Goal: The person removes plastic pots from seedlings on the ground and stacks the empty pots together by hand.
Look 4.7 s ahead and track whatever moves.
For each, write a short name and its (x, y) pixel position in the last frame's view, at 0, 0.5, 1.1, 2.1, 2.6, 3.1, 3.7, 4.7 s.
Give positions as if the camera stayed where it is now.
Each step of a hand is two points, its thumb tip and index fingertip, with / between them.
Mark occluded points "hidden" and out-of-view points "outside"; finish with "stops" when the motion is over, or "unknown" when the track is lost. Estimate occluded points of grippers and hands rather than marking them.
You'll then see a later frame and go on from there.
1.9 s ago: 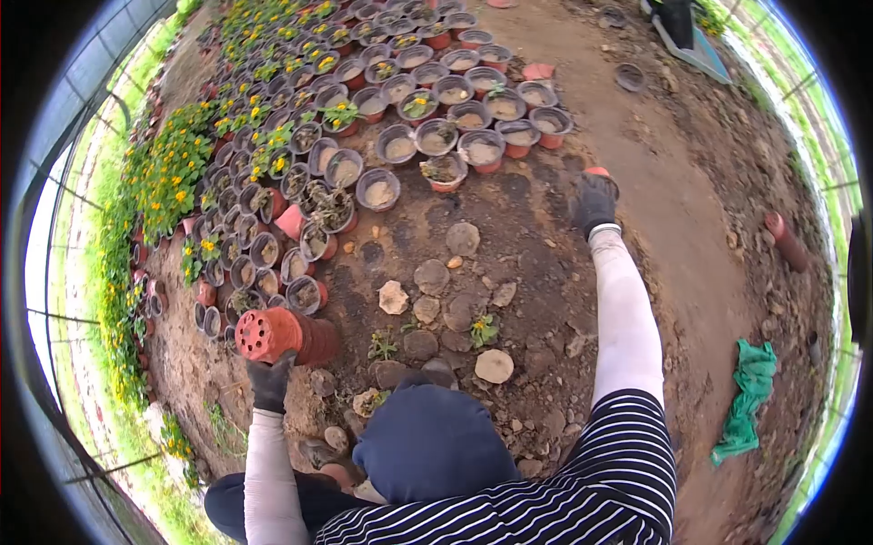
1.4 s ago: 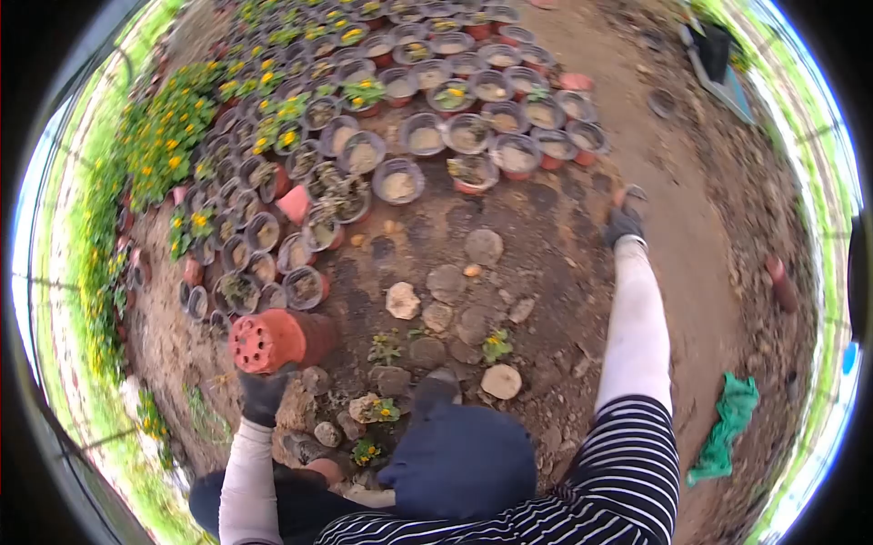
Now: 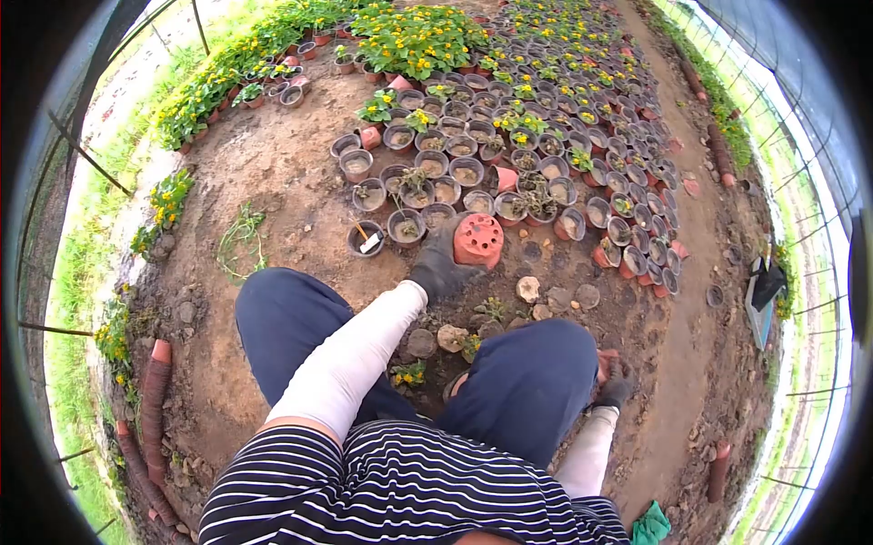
tall stack of red plastic pots: (477, 243) (478, 240) (466, 229) (464, 234) (457, 220) (462, 244) (363, 254) (252, 225)
red plastic pot: (607, 365) (603, 253) (471, 213) (468, 214) (461, 209) (491, 234) (368, 244) (224, 211)
left hand: (483, 267)/(471, 219) (483, 272)/(473, 217) (474, 260)/(459, 207) (468, 244)/(455, 199) (464, 235)/(448, 186) (483, 258)/(473, 209) (361, 280)/(350, 218) (236, 223)/(214, 217)
right hand: (615, 361)/(614, 360) (616, 260)/(619, 247) (460, 237)/(490, 193) (476, 249)/(488, 218) (473, 263)/(456, 266) (470, 268)/(454, 262) (372, 247)/(349, 244) (319, 281)/(295, 250)

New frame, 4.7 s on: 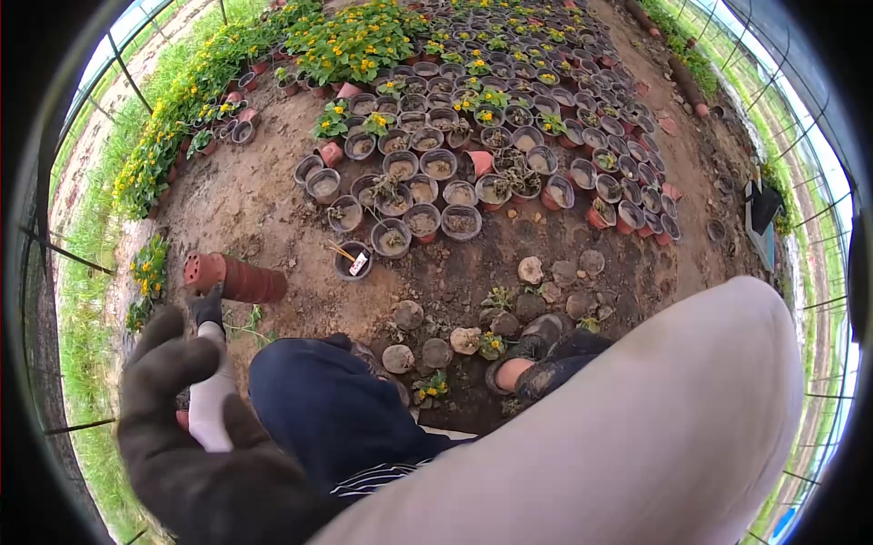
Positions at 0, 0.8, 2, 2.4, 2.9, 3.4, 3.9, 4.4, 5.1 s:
red plastic pot: (461, 223) (460, 220) (453, 280) (429, 290) (422, 282) (392, 274) (406, 274) (415, 293) (428, 287)
red plastic pot: (423, 222) (423, 222) (423, 222) (423, 222) (423, 222) (427, 240) (440, 298) (448, 297) (462, 258)
left hand: (218, 280)/(195, 279) (437, 270)/(431, 243) (440, 280)/(440, 277) (427, 264)/(456, 270) (415, 282)/(423, 272) (393, 268)/(388, 268) (418, 274)/(391, 263) (416, 284)/(417, 282) (418, 276)/(430, 270)
right hand: (307, 354)/(271, 327) (458, 242)/(459, 227) (451, 272)/(460, 263) (428, 271)/(434, 258) (439, 230)/(447, 224) (449, 249)/(442, 234) (433, 286)/(443, 278) (457, 271)/(455, 273) (465, 254)/(477, 237)

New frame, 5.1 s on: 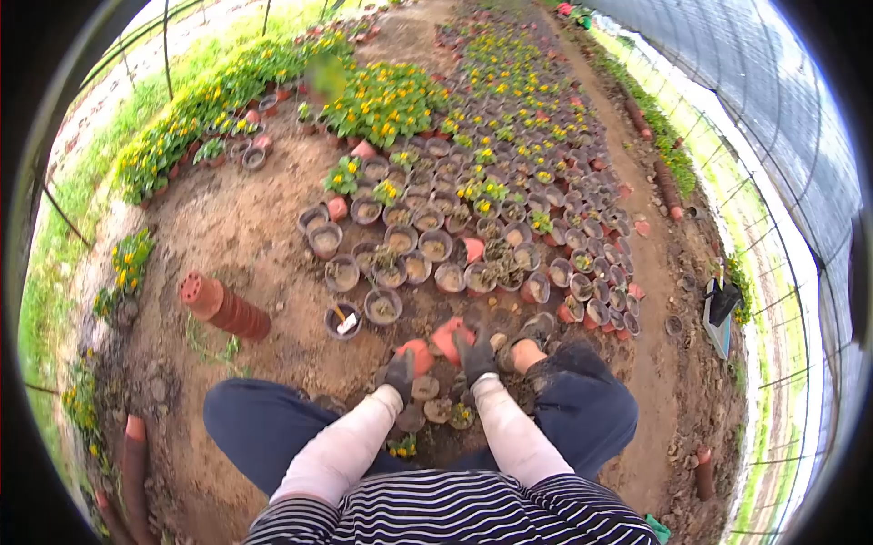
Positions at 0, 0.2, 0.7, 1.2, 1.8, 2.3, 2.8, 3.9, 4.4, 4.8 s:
red plastic pot: (412, 358) (423, 360) (377, 360) (366, 361) (376, 351) (377, 345) (385, 342) hidden hidden hidden
red plastic pot: (453, 339) (437, 337) (386, 351) (372, 354) (387, 343) (389, 340) (397, 337) hidden hidden hidden
red plastic pot: (383, 307) (383, 307) (383, 307) (395, 332) (427, 355) (430, 352) (437, 318) (395, 333) (414, 357) hidden
red plastic pot: (449, 278) (449, 278) (449, 278) (449, 278) (449, 278) (449, 278) (449, 278) (438, 319) (453, 331) (434, 335)
left hand: (403, 347)/(416, 343) (414, 337)/(432, 330) (388, 346)/(382, 349) (381, 346)/(384, 349) (393, 343)/(381, 338) (389, 338)/(382, 336) (396, 332)/(396, 334) (409, 331)/(406, 337) (419, 339)/(423, 339) (422, 343)/(421, 346)
right hand: (455, 336)/(467, 323) (441, 337)/(441, 325) (412, 305)/(408, 313) (420, 336)/(412, 325) (424, 348)/(429, 338) (433, 355)/(439, 346) (448, 322)/(451, 313) (452, 298)/(437, 297) (456, 337)/(452, 324) (439, 327)/(438, 322)

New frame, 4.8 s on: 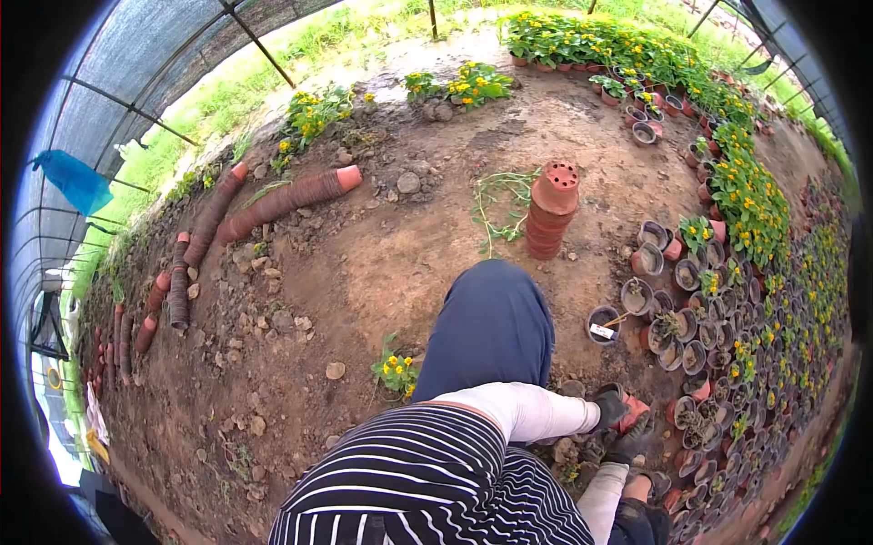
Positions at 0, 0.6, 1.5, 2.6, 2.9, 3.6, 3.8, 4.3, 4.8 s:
red plastic pot: hidden hidden (607, 393) (627, 403) hidden hidden hidden hidden hidden
red plastic pot: (632, 411) (627, 410) (647, 400) (653, 399) (625, 384) (629, 376) (645, 371) (623, 384) (617, 392)
red plastic pot: (670, 354) (670, 354) (670, 354) (670, 354) (670, 354) (653, 393) (631, 419) (636, 408) (642, 416)
left hand: (626, 409)/(622, 409) (625, 404)/(628, 408) (617, 391)/(603, 387) (645, 377)/(656, 387) (622, 383)/(622, 379) (632, 377)/(621, 369) (645, 390)/(643, 370) (630, 385)/(632, 387) (622, 387)/(622, 384)
right hand: (646, 415)/(647, 410) (641, 409)/(644, 409) (650, 408)/(655, 406) (641, 408)/(640, 390) (622, 403)/(621, 390) (660, 393)/(662, 392) (640, 415)/(643, 410) (638, 414)/(657, 410) (650, 416)/(657, 416)

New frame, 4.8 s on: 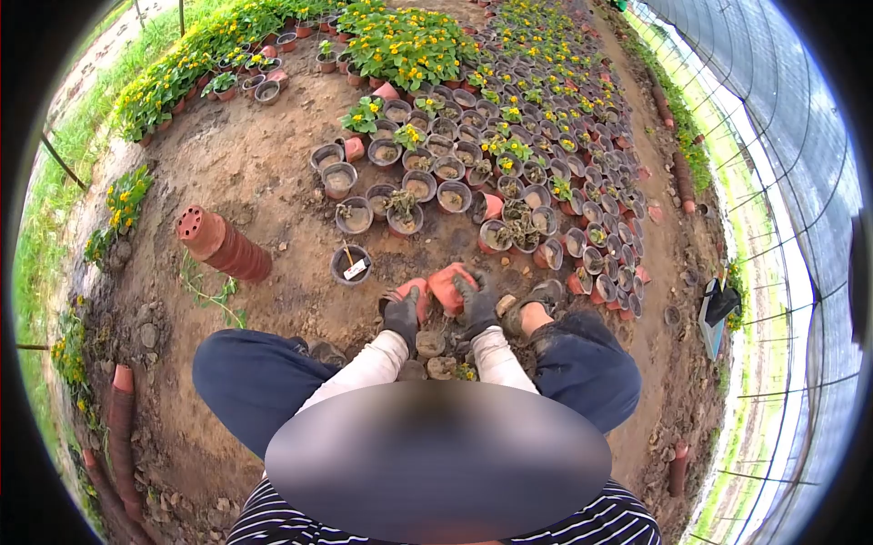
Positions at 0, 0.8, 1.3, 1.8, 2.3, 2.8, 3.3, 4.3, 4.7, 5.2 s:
red plastic pot: (452, 287) (417, 281) (418, 295) (411, 298) (422, 316) (436, 304) (427, 302) hidden hidden hidden
red plastic pot with withered seedling: (404, 217) (404, 217) (404, 217) (422, 269) (444, 236) (440, 229) (456, 254) (423, 283) (427, 287) (409, 300)
red plastic pot: (494, 236) (494, 236) (494, 236) (494, 236) (494, 236) (494, 236) (494, 236) (494, 236) (495, 238) (436, 289)
left hand: (411, 289)/(410, 285) (409, 275)/(416, 278) (417, 291)/(414, 301) (405, 286)/(412, 285) (427, 307)/(417, 315) (436, 299)/(432, 304) (429, 302)/(424, 305) (420, 281)/(416, 283) (424, 283)/(419, 287) (412, 298)/(415, 300)
right hand: (454, 281)/(461, 275) (415, 298)/(413, 290) (401, 254)/(402, 240) (435, 290)/(437, 293) (468, 275)/(474, 272) (425, 239)/(426, 233) (448, 247)/(449, 241) (453, 278)/(450, 277) (482, 258)/(486, 248) (458, 282)/(456, 268)

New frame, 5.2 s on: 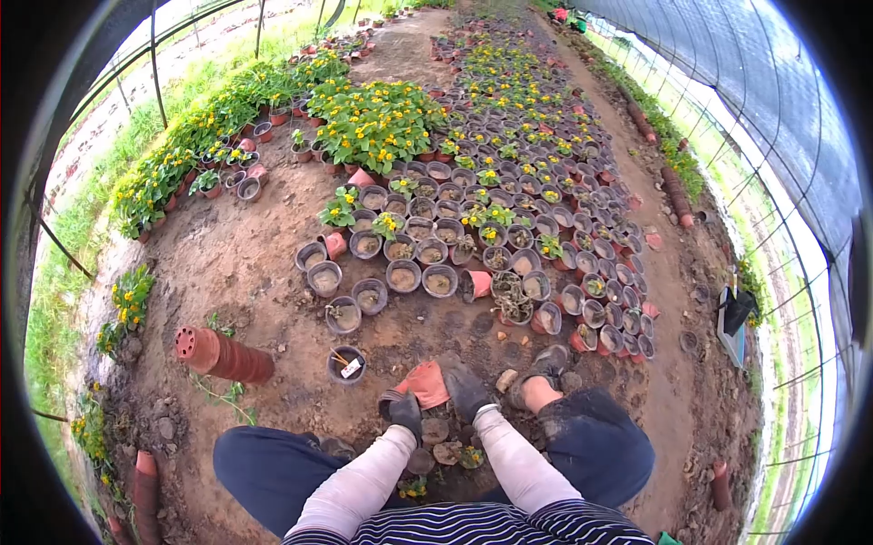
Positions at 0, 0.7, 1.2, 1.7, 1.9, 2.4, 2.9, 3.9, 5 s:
red plastic pot: (428, 383) (437, 393) (454, 346) (436, 366) (421, 370) (422, 376) (404, 388) (414, 382) hidden
red plastic pot with withered seedling: (514, 311) (514, 311) (514, 311) (514, 311) (514, 311) (511, 314) (429, 395) (448, 365) (130, 348)
left hand: (409, 390)/(413, 391) (416, 394)/(414, 386) (412, 382)/(408, 381) (405, 372)/(424, 366) (417, 368)/(429, 365) (419, 375)/(420, 369) (409, 382)/(416, 376) (402, 380)/(405, 375) (147, 351)/(123, 324)
right hand: (447, 374)/(445, 361) (438, 382)/(443, 377) (464, 346)/(468, 344) (436, 371)/(436, 358) (422, 387)/(418, 380) (495, 333)/(497, 322) (449, 382)/(446, 371) (452, 360)/(465, 342) (166, 356)/(147, 298)

